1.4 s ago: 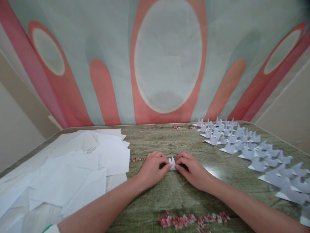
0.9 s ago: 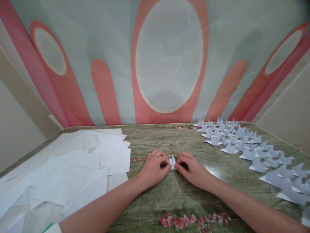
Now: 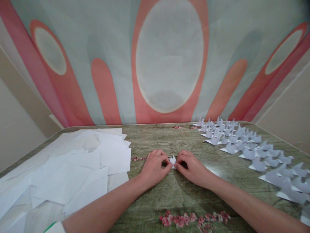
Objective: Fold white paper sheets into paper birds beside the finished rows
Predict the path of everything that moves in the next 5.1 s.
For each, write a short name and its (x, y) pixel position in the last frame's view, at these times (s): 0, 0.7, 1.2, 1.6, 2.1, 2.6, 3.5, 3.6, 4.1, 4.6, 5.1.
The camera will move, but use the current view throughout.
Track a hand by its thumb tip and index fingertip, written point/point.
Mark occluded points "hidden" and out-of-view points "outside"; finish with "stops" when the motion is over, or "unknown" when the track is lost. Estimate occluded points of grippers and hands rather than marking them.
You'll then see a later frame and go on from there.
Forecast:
left hand: (171, 165)/(169, 167) (172, 165)/(170, 166) (172, 167)/(170, 166) (172, 167)/(171, 166) (171, 167)/(171, 167) (177, 182)/(177, 168) (178, 185)/(175, 167) (178, 184)/(175, 166) (177, 182)/(175, 166) (175, 178)/(173, 166) (174, 174)/(172, 168)
right hand: (177, 165)/(179, 168) (177, 165)/(179, 168) (178, 164)/(179, 168) (179, 164)/(179, 167) (179, 164)/(178, 167) (178, 164)/(177, 166) (182, 162)/(180, 165) (185, 166)/(178, 165) (183, 172)/(174, 167) (183, 170)/(174, 168) (182, 164)/(175, 162)

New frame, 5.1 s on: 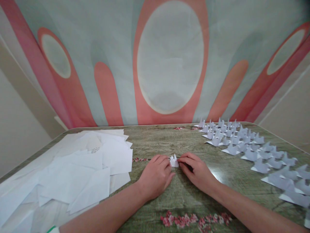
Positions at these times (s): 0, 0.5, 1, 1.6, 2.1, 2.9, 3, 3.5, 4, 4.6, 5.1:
white paper bird: (174, 162) (175, 161) (174, 163) (174, 168) stops
left hand: (175, 175)/(174, 169) (168, 165)/(169, 160) (170, 168)/(172, 162) (172, 171)/(173, 167) (171, 171)/(171, 170) (174, 167)/(174, 171) (174, 167)/(173, 171) (174, 166)/(173, 169) (174, 167)/(174, 170) (173, 166)/(173, 170) (171, 165)/(171, 169)
right hand: (183, 165)/(176, 163) (180, 159)/(179, 159) (177, 164)/(178, 162) (177, 170)/(177, 172) (176, 169)/(174, 170) (177, 166)/(176, 170) (177, 165)/(176, 170) (175, 167)/(175, 169) (176, 165)/(176, 168) (177, 165)/(178, 169) (175, 168)/(177, 171)

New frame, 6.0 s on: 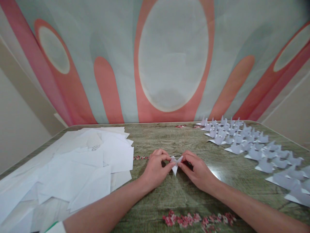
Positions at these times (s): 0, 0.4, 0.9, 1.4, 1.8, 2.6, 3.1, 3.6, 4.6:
white paper bird: (175, 165) (176, 165) (176, 166) (178, 166) (181, 165) (185, 164) (178, 166) (181, 169) (208, 159)
left hand: (175, 164)/(173, 166) (176, 164)/(175, 163) (172, 158)/(174, 161) (175, 166)/(174, 167) (175, 165)/(174, 167) (178, 174)/(178, 167) (170, 179)/(174, 171) (175, 180)/(174, 176) (174, 178)/(173, 171)
right hand: (180, 163)/(182, 167) (180, 164)/(181, 167) (180, 163)/(181, 167) (180, 163)/(181, 167) (180, 163)/(182, 166) (190, 155)/(185, 153) (175, 163)/(182, 166) (184, 168)/(186, 171) (210, 160)/(209, 162)

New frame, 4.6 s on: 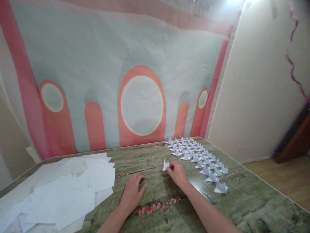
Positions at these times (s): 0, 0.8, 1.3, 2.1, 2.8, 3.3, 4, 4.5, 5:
white paper bird: (166, 166) (190, 162) (190, 164) stops
white square paper sheet: (104, 176) (104, 176) (104, 176) (104, 181) (104, 180) (104, 179) (107, 171) (151, 172) (154, 190)
left hand: (146, 184)/(146, 180) (147, 184)/(148, 183) (147, 190)/(148, 184) (116, 183)/(110, 185) unknown
right hand: (170, 168)/(170, 170) (191, 166)/(193, 163) (173, 175)/(176, 178) (164, 180)/(168, 183) (164, 180)/(168, 184) (164, 179)/(168, 183) (164, 179)/(168, 183) (159, 178)/(161, 164) (161, 197)/(158, 201)

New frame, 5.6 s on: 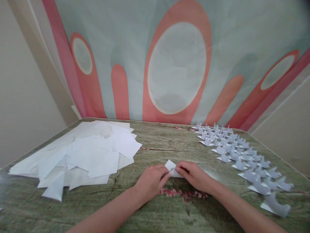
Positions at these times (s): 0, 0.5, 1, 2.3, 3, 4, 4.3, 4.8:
left hand: (170, 176)/(171, 177) (166, 173)/(171, 165) (166, 175)/(172, 170) (166, 172)/(171, 168) (166, 173)/(170, 168) (171, 179)/(171, 167) (172, 181)/(172, 167) (175, 182)/(172, 167)
right hand: (177, 169)/(178, 176) (172, 161)/(172, 165) (175, 161)/(175, 163) (175, 168)/(171, 167) (175, 171)/(170, 167) (175, 171)/(170, 167) (175, 174)/(170, 169) (175, 181)/(169, 171)

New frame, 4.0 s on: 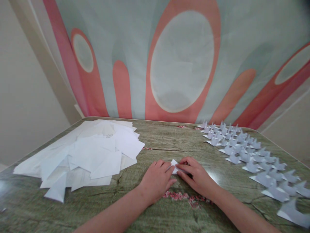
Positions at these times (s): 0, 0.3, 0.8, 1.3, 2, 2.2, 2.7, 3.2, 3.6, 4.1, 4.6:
left hand: (176, 182)/(176, 169) (177, 183)/(177, 168) (181, 185)/(178, 168) (184, 188)/(177, 168) (182, 189)/(176, 168) (182, 190)/(176, 168) (188, 197)/(181, 176) (182, 195)/(175, 176) (170, 191)/(165, 177) (166, 186)/(165, 179) (165, 182)/(166, 182)
right hand: (180, 173)/(175, 168) (181, 176)/(175, 171) (180, 184)/(175, 173) (180, 185)/(175, 174) (190, 182)/(190, 178) (186, 181)/(180, 173) (185, 183)/(179, 176) (186, 182)/(179, 175) (189, 181)/(180, 176) (195, 179)/(190, 177) (184, 174)/(182, 165)

